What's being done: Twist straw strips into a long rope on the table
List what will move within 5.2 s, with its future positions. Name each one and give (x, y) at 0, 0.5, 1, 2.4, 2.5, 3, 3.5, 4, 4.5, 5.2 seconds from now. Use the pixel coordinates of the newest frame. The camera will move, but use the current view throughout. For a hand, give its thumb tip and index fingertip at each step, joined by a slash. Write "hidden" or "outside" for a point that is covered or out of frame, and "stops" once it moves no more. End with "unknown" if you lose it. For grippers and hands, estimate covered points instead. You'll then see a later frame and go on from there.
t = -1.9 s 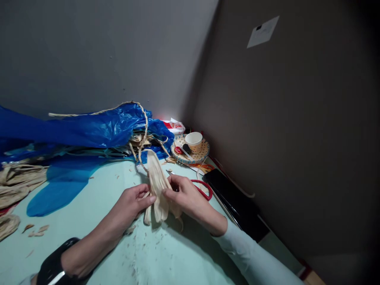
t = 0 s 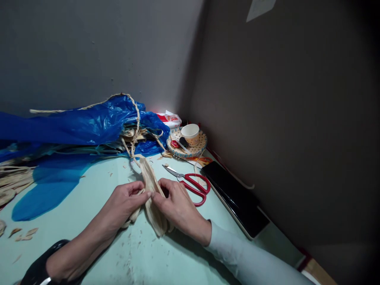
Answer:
braided straw rope: (137, 162) (137, 167) (142, 173) (144, 176) stops
pale straw strip: (153, 195) (151, 194) (284, 111) (185, 205) (177, 210) (183, 225) (152, 190) (170, 203) (169, 188) hidden
left hand: (157, 192)/(151, 196) (157, 195)/(151, 193) (154, 193)/(149, 199) (151, 189)/(150, 190) (152, 190)/(151, 189) (150, 185)/(147, 194) (152, 188)/(149, 198) (152, 188)/(149, 201) (152, 187)/(148, 201) (147, 192)/(149, 196)
right hand: (153, 194)/(159, 201) (151, 190)/(153, 195) (272, 137)/(276, 157) (168, 167)/(165, 178) (161, 176)/(157, 184) (159, 184)/(161, 187) (151, 195)/(150, 197) (158, 184)/(160, 185) (159, 184)/(161, 182) (139, 205)/(131, 192)

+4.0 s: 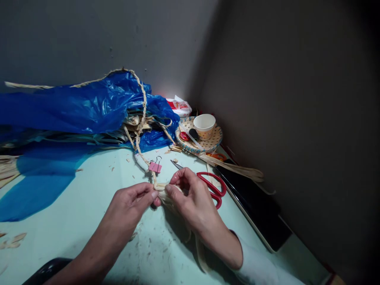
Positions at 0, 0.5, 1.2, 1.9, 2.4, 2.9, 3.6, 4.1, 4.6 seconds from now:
pale straw strip: (184, 210) (182, 190) hidden hidden hidden hidden hidden hidden hidden
left hand: (162, 191)/(158, 205) (162, 189)/(158, 205) (156, 195)/(159, 200) (160, 194)/(155, 204) (152, 192)/(152, 196) (161, 218)/(163, 203) (170, 197)/(164, 196) (165, 192)/(153, 211) (163, 198)/(156, 202)
right hand: (169, 186)/(171, 186) (170, 186)/(172, 183) (148, 213)/(138, 196) (154, 186)/(155, 203) (156, 191)/(155, 201) (159, 193)/(161, 209) (159, 191)/(156, 206) (167, 195)/(167, 204) (155, 231)/(150, 219)

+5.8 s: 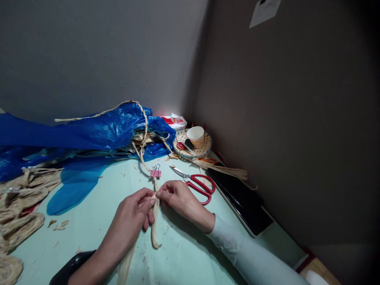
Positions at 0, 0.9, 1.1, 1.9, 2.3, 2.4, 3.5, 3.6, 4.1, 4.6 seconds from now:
braided straw rope: (155, 183) (158, 182) (159, 181) (157, 183) (157, 182) (156, 181) (156, 182) (157, 182) (156, 181) (149, 172)
pale straw strip: (225, 170) (225, 170) (225, 170) (225, 170) (225, 170) (225, 170) (225, 170) (212, 160) (204, 166) (176, 207)
left hand: (159, 198)/(157, 199) (167, 218)/(166, 224) (151, 188)/(151, 190) (165, 192)/(159, 205) (164, 192)/(160, 201) (166, 191)/(159, 201) (166, 192)/(158, 203) (167, 192)/(159, 201) (165, 191)/(161, 196) (165, 194)/(162, 198)
right hand: (158, 193)/(161, 201) (160, 194)/(162, 195) (163, 192)/(165, 194) (161, 205)/(167, 201) (172, 202)/(173, 214) (172, 202)/(172, 213) (219, 163)/(214, 167) (218, 163)/(213, 167) (207, 168)/(205, 171) (168, 196)/(170, 196)

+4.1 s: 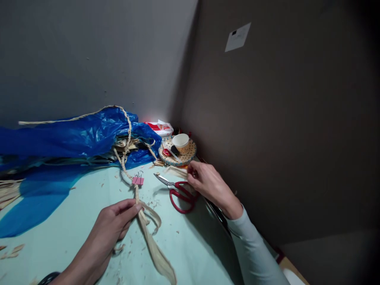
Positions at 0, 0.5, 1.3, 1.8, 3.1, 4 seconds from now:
braided straw rope: (137, 191) (129, 181) (130, 183) (133, 186) (136, 191) (136, 191)
pale straw strip: (187, 173) (156, 218) (150, 226) (149, 228) (213, 143) (158, 245)
left hand: (146, 201)/(142, 207) (146, 204)/(143, 208) (148, 208)/(143, 213) (148, 209)/(145, 208) (146, 206)/(137, 218) (145, 206)/(146, 206)
right hand: (190, 175)/(188, 178) (149, 206)/(151, 206) (146, 210)/(147, 214) (146, 209)/(148, 214) (221, 150)/(220, 150) (151, 202)/(153, 206)

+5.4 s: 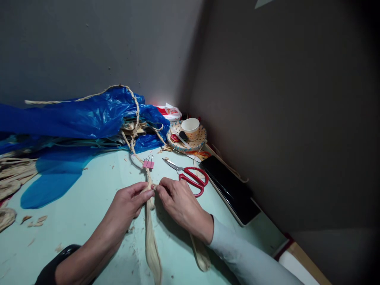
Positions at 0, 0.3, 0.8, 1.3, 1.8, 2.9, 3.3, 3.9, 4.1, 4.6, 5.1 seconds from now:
pale straw strip: (197, 247) (196, 243) (167, 257) hidden hidden hidden hidden hidden hidden hidden hidden
left hand: (158, 189)/(158, 190) (159, 188)/(157, 190) (157, 188)/(156, 194) (154, 188)/(155, 193) (156, 193)/(155, 187) (147, 199)/(147, 214) (157, 213)/(158, 214) (154, 197)/(154, 202) (160, 202)/(158, 203) (157, 195)/(152, 210) (155, 195)/(155, 204)
right hand: (158, 186)/(161, 199) (158, 190)/(161, 202) (155, 199)/(155, 202) (142, 213)/(145, 207) (149, 189)/(144, 194) (148, 193)/(145, 201) (147, 192)/(147, 201) (151, 191)/(151, 202) (151, 190)/(150, 201) (158, 196)/(161, 204) (149, 223)/(144, 212)

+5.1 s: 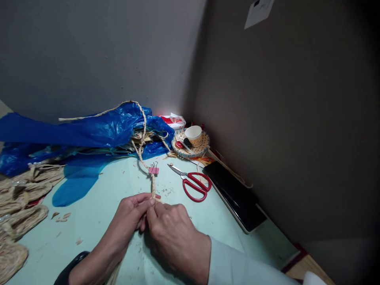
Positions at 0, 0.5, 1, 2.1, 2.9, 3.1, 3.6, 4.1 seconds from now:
left hand: (159, 197)/(159, 205) (163, 201)/(161, 199) (154, 201)/(150, 210) (164, 197)/(161, 203) (158, 201)/(160, 205) (160, 202)/(161, 203) (160, 206)/(157, 201) (152, 208)/(150, 221)
right hand: (154, 223)/(150, 213) (154, 193)/(156, 206) (158, 198)/(158, 206) (157, 198)/(156, 205) (156, 230)/(153, 220) (161, 195)/(161, 205) (155, 202)/(157, 216) (158, 203)/(163, 217)

